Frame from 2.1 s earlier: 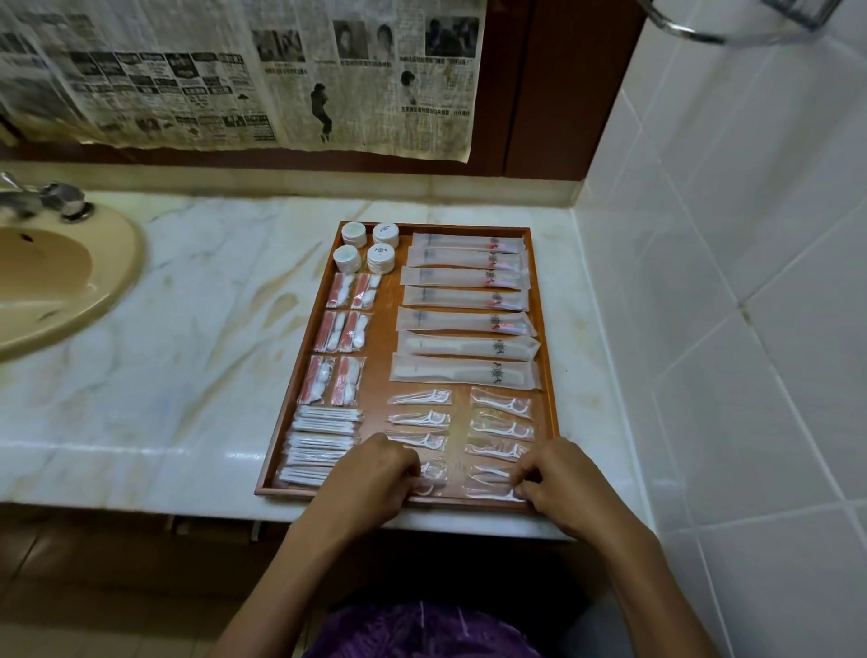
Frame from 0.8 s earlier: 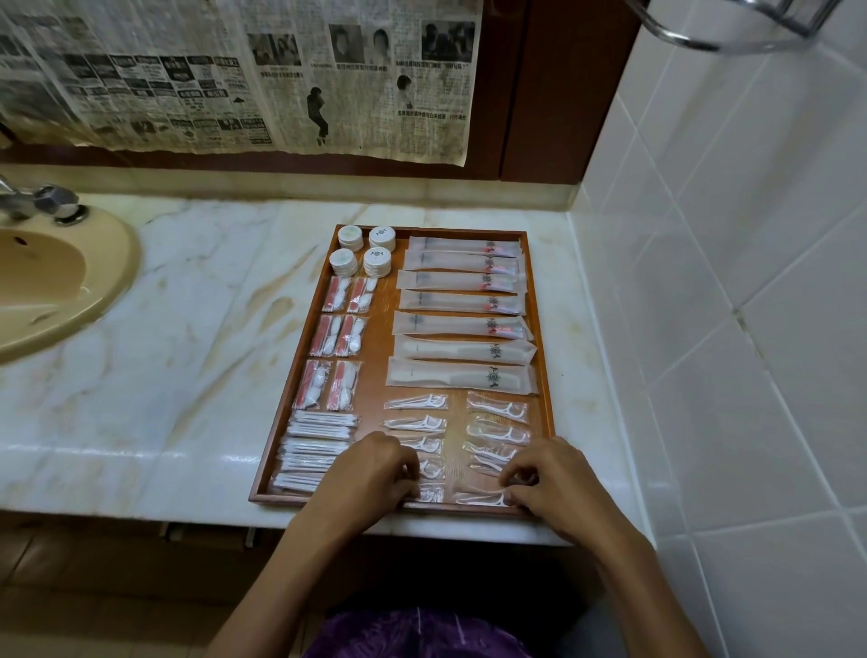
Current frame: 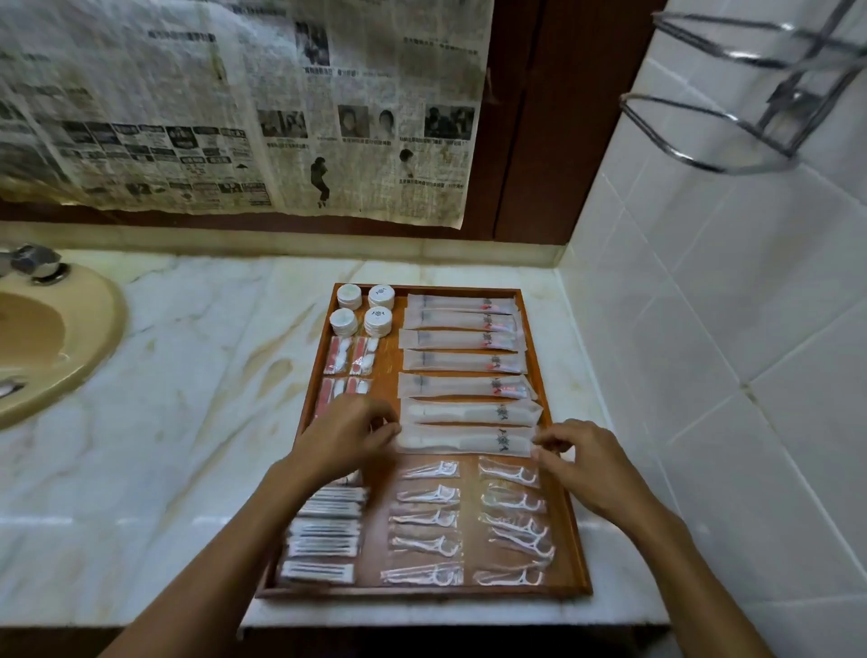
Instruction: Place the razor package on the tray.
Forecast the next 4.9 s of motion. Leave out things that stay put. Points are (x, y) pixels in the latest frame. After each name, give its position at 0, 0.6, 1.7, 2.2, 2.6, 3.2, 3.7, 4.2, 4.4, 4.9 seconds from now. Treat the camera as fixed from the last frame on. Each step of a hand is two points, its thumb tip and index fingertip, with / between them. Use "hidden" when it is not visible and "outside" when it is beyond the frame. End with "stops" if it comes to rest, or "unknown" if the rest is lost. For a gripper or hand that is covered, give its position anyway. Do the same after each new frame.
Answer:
left hand: (398, 424)/(401, 428) (408, 318)/(412, 321) (423, 287)/(415, 293) (466, 293)/(468, 297) (486, 307)/(483, 297) (479, 302)/(478, 300) (487, 302)/(483, 296) (485, 305)/(482, 299) (456, 291)/(461, 296) (449, 288)/(454, 294)
right hand: (532, 448)/(527, 437) (503, 338)/(498, 332) (499, 305)/(494, 294) (506, 294)/(496, 292) (500, 298)/(491, 297) (500, 306)/(498, 301) (519, 295)/(511, 294) (501, 304)/(495, 297) (494, 304)/(491, 295) (489, 301)/(480, 298)

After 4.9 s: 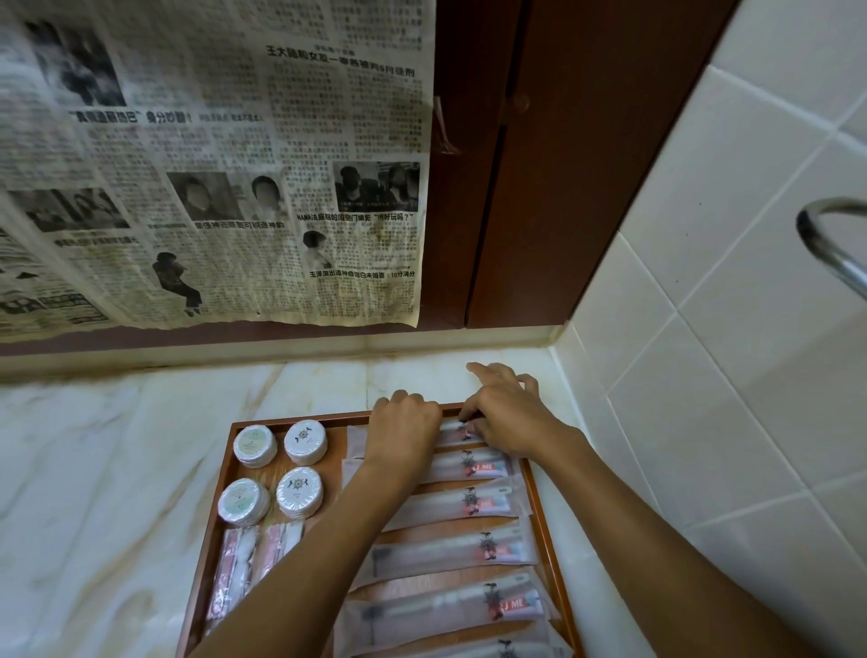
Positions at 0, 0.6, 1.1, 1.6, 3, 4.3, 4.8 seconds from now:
frosted toothbrush packet with red label: (425, 436) (427, 432) (443, 398) (401, 567) (380, 608) (386, 518) (405, 474)
left hand: (408, 416)/(417, 419) (422, 421)/(426, 403) (397, 411)/(381, 425) (363, 626)/(355, 635) outside (265, 505)/(296, 521) (315, 462)/(326, 473)
right hand: (468, 425)/(455, 417) (472, 427)/(472, 428) (482, 373)/(486, 360) (393, 551)/(397, 546) (432, 558)/(434, 542) (462, 487)/(460, 485) (472, 455)/(466, 461)

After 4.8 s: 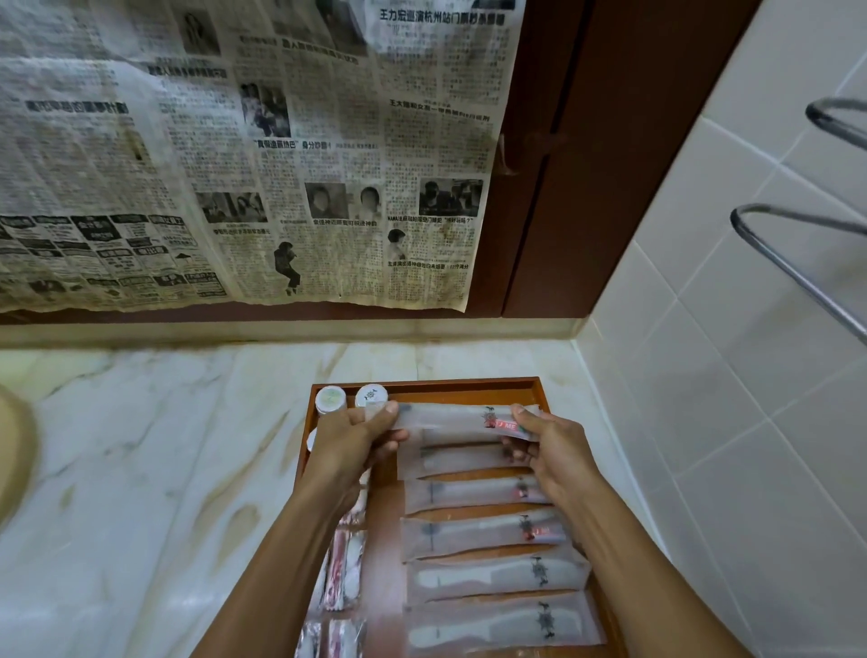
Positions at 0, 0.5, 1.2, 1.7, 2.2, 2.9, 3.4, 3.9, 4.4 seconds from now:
frosted toothbrush packet with red label: (458, 421) (467, 383) (473, 395) stops
frosted toothbrush packet with red label: (461, 459) (461, 459) (461, 459) (461, 459) (461, 459) (461, 459) (475, 426) stops
left hand: (392, 403)/(396, 416) (413, 374)/(406, 382) (401, 378)/(400, 390) (409, 385)/(399, 385) (426, 384)/(415, 384) (427, 383)/(418, 385) (448, 416)/(446, 422) (426, 426)/(435, 427) (423, 420)/(428, 430)
right hand: (511, 409)/(505, 416) (526, 372)/(530, 385) (536, 384)/(531, 392) (531, 378)/(533, 382) (509, 401)/(509, 396) (520, 396)/(511, 388) (508, 420)/(502, 417) (507, 427)/(500, 419) (509, 428)/(502, 417)

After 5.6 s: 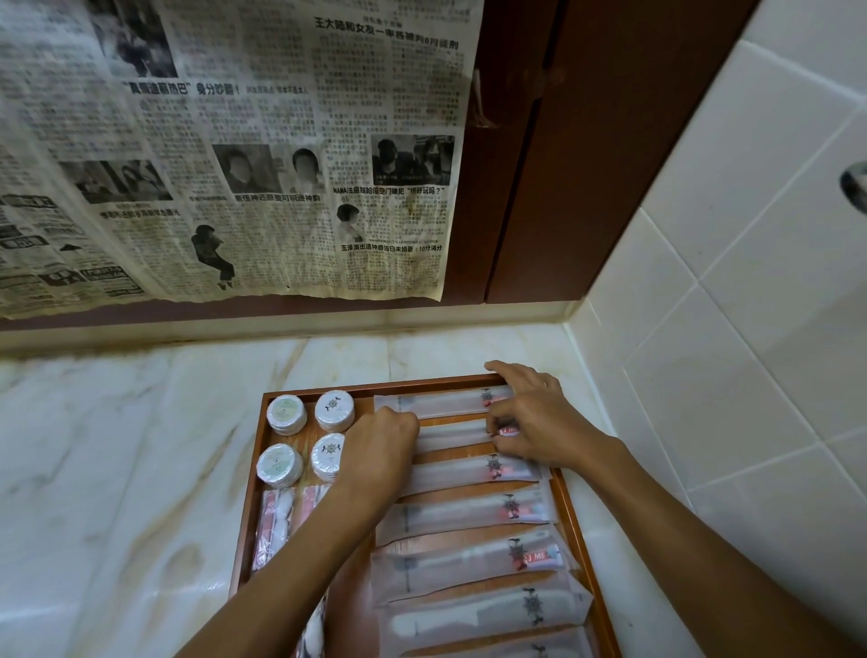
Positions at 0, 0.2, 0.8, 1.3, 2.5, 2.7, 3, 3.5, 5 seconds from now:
left hand: (391, 430)/(398, 428) (393, 431)/(400, 428) (392, 433)/(398, 435) (380, 423)/(385, 431) (401, 457)/(394, 470) (383, 473)/(381, 494) (380, 475)/(379, 493) (382, 471)/(384, 477) (386, 465)/(386, 470)
right hand: (489, 439)/(485, 434) (483, 437)/(482, 435) (488, 440)/(483, 430) (516, 423)/(512, 412) (489, 458)/(484, 454) (479, 479)/(476, 477) (475, 474)/(474, 471) (484, 479)/(478, 472) (486, 480)/(483, 473)

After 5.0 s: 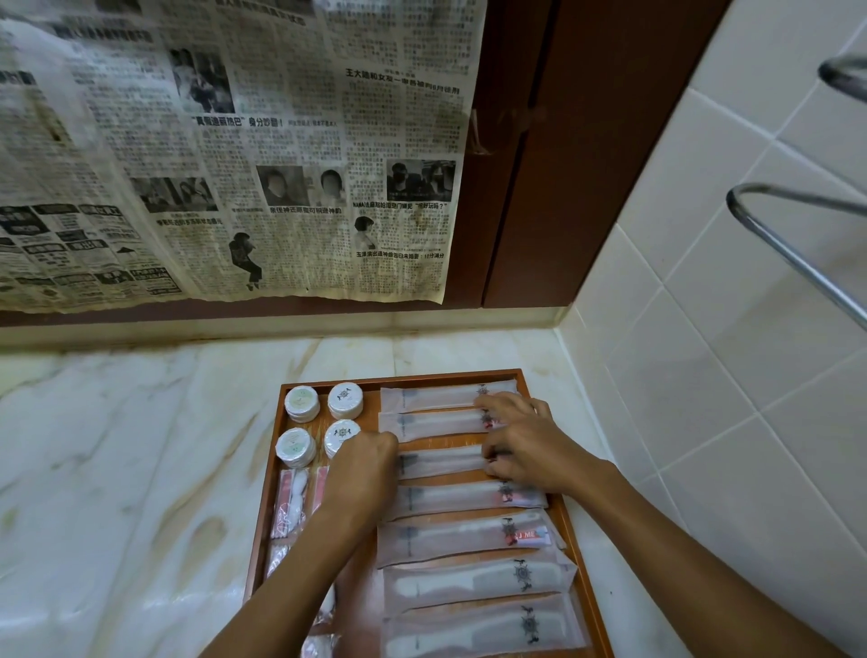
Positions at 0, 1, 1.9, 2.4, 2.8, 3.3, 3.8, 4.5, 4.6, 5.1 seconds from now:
left hand: (392, 448)/(392, 453) (388, 445)/(387, 454) (407, 480)/(389, 487) (409, 480)/(396, 482) (410, 478)/(396, 476) stops
right hand: (482, 463)/(479, 458) (499, 450)/(491, 443) (508, 494)/(499, 481) (494, 491)/(488, 480) (486, 487)/(488, 490) (488, 496)/(495, 503) (506, 488)/(498, 484) (527, 490)/(523, 474) stops

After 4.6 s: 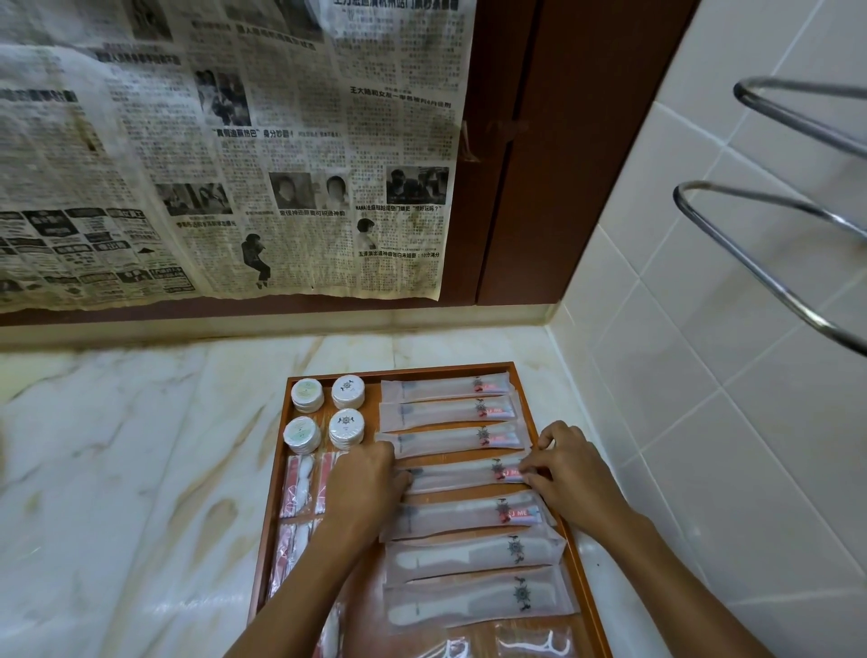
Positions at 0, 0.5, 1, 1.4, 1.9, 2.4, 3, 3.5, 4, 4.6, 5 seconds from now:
left hand: (407, 457)/(397, 459) (408, 455)/(398, 456) (402, 491)/(393, 482) (402, 510)/(394, 496) (406, 502)/(394, 492) (407, 497)/(395, 491) (402, 498)/(394, 493) (399, 464)/(395, 457) (403, 446)/(400, 445) stops
right hand: (518, 469)/(515, 456) (517, 471)/(516, 459) (516, 504)/(514, 490) (516, 511)/(512, 498) (495, 512)/(493, 507) (495, 510)/(489, 509) (529, 504)/(524, 503) (496, 444)/(488, 439) (476, 441)/(471, 435) stops

